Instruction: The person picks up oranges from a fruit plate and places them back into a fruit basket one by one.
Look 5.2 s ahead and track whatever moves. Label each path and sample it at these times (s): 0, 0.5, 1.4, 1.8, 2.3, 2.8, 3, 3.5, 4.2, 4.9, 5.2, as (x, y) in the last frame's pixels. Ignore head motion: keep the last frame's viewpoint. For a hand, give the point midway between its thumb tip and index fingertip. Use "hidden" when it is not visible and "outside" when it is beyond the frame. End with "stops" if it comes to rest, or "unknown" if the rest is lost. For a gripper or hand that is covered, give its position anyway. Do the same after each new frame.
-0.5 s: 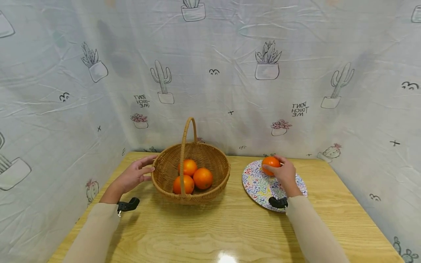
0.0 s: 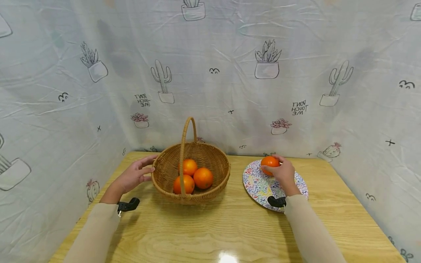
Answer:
orange: (270, 166) (269, 165) (270, 166) (270, 166) (272, 167) (271, 166) (267, 164) (256, 160) (242, 155) (228, 149) (222, 145)

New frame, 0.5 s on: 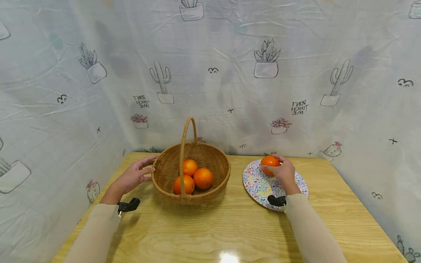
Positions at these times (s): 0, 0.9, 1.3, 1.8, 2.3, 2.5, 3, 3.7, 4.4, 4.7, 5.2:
orange: (270, 165) (270, 166) (270, 166) (272, 167) (271, 165) (267, 164) (256, 160) (242, 155) (227, 149) (221, 146) (212, 143)

